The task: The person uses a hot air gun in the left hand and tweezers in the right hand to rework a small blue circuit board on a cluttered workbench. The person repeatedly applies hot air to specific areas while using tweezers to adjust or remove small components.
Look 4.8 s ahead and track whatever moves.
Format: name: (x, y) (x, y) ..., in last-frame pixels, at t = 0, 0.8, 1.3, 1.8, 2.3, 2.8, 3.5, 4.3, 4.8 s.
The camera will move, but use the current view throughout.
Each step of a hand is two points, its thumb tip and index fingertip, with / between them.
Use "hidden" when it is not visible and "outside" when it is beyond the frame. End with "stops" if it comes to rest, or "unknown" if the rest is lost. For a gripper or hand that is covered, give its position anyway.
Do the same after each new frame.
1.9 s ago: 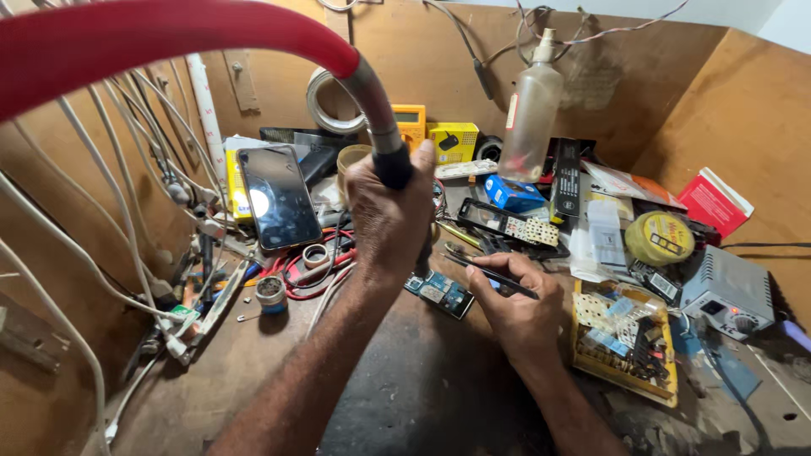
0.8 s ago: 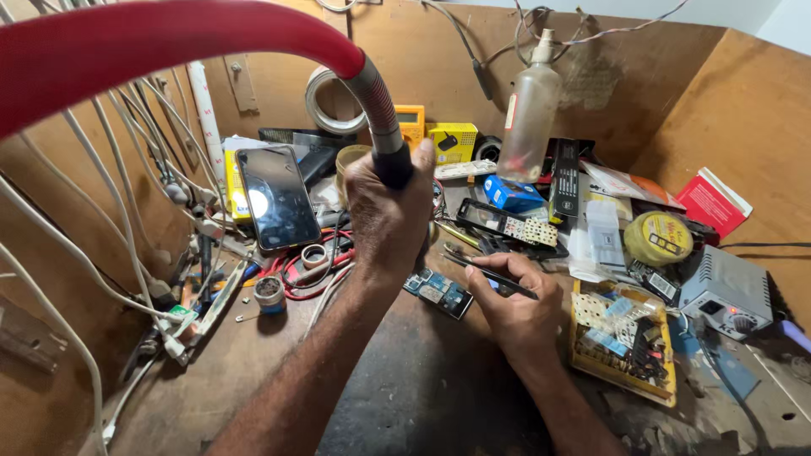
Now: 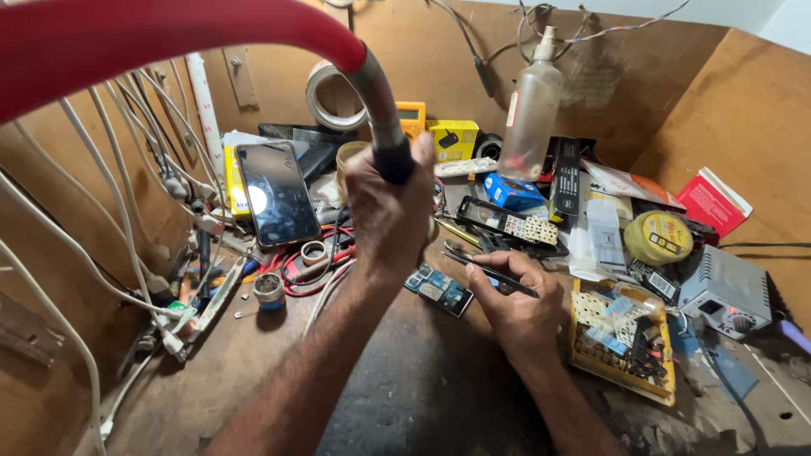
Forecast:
hot air gun with red hose: (393, 162) (386, 160) (380, 162) (376, 164) (386, 166) (385, 160) (376, 156) (394, 155) (389, 163)
left hand: (424, 140)/(425, 182) (418, 137)/(416, 177) (413, 134)/(415, 178) (404, 131)/(404, 172) (415, 138)/(415, 176) (417, 138)/(418, 172) (403, 130)/(403, 166) (422, 132)/(422, 174) (423, 139)/(419, 175)

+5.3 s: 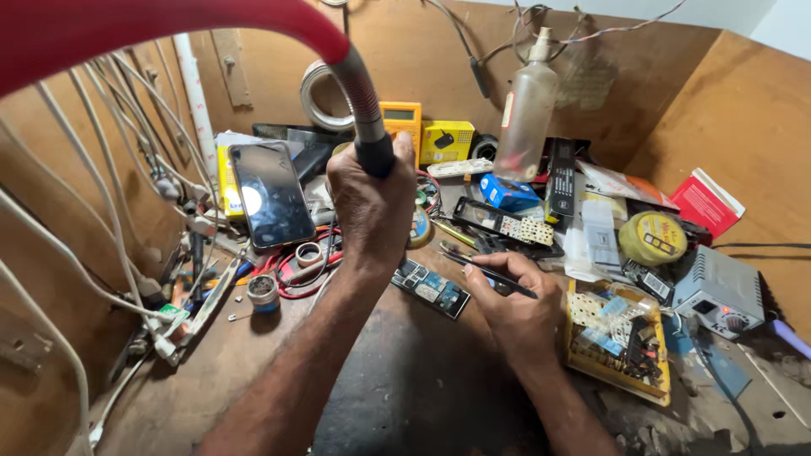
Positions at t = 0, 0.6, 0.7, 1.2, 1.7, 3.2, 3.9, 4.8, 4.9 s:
hot air gun with red hose: (375, 156) (378, 153) (386, 155) (378, 156) (377, 155) (374, 153) (394, 157) (387, 156) (381, 156)
left hand: (408, 135)/(408, 171) (415, 128)/(407, 166) (417, 133)/(413, 169) (418, 130)/(413, 166) (413, 133)/(410, 172) (407, 133)/(402, 169) (429, 138)/(425, 169) (422, 139)/(423, 174) (417, 135)/(417, 169)

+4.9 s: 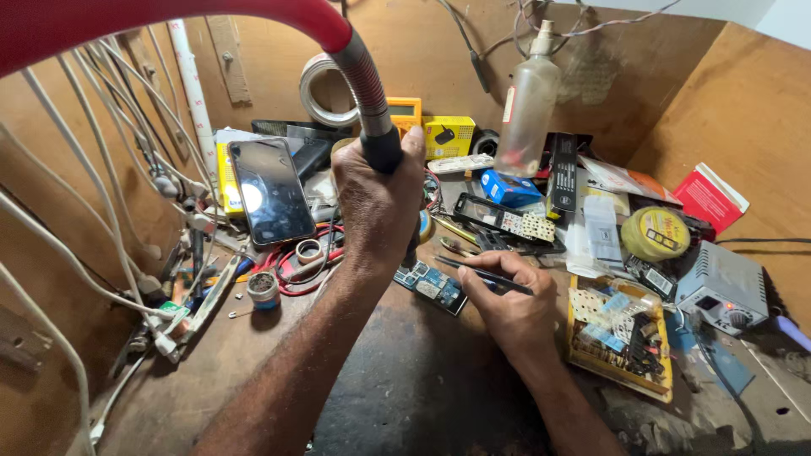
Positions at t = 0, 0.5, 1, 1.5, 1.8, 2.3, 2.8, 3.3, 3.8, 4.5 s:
hot air gun with red hose: (381, 152) (385, 155) (384, 156) (383, 155) (383, 154) (383, 156) (382, 156) (380, 158) (376, 155) (352, 155)
black tweezers: (485, 276) (475, 284) (473, 285) (473, 285) (473, 285) (473, 285) (473, 285) (478, 282) (502, 268) hidden
left hand: (418, 131)/(418, 165) (420, 135)/(417, 173) (417, 134)/(417, 168) (417, 133)/(417, 169) (420, 133)/(417, 168) (419, 134)/(416, 171) (418, 135)/(415, 171) (415, 134)/(412, 171) (414, 127)/(410, 166) (394, 131)/(387, 175)
right hand: (465, 274)/(469, 267) (453, 287)/(456, 278) (450, 289)/(455, 277) (451, 289)/(454, 277) (450, 289)/(455, 277) (450, 289)/(453, 276) (450, 288)/(454, 279) (455, 287)/(457, 278) (481, 261)/(485, 259) (475, 242)/(479, 264)

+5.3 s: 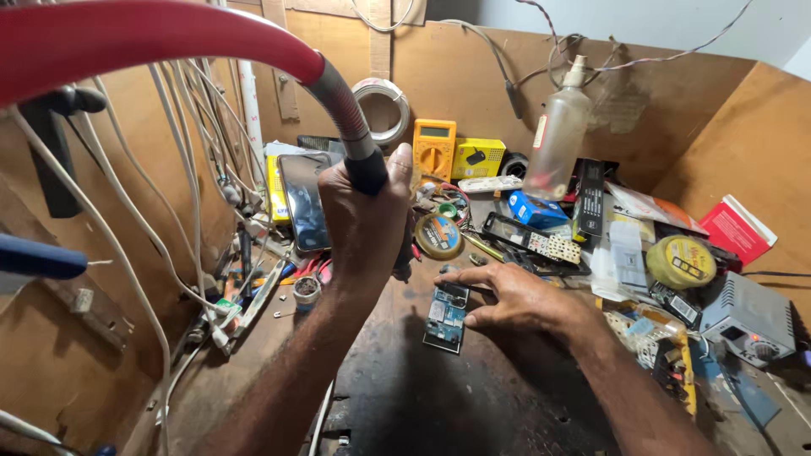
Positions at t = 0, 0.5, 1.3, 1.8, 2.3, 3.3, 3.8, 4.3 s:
hot air gun with red hose: (367, 174) (369, 175) (410, 171) (425, 169) (432, 164) stops
black tweezers: hidden (527, 256) (519, 288) (500, 297) (492, 307) stops
small blue circuit board: (447, 314) (437, 297) stops
left hand: (407, 150)/(406, 192) (408, 153)/(409, 193) (447, 152)/(444, 187) (463, 153)/(457, 187) (470, 154)/(465, 183) stops
right hand: (470, 329)/(435, 278) (509, 250)/(502, 257) (511, 284)/(513, 283) (487, 300)/(486, 289) (479, 307)/(482, 306) (477, 309)/(476, 306) stops

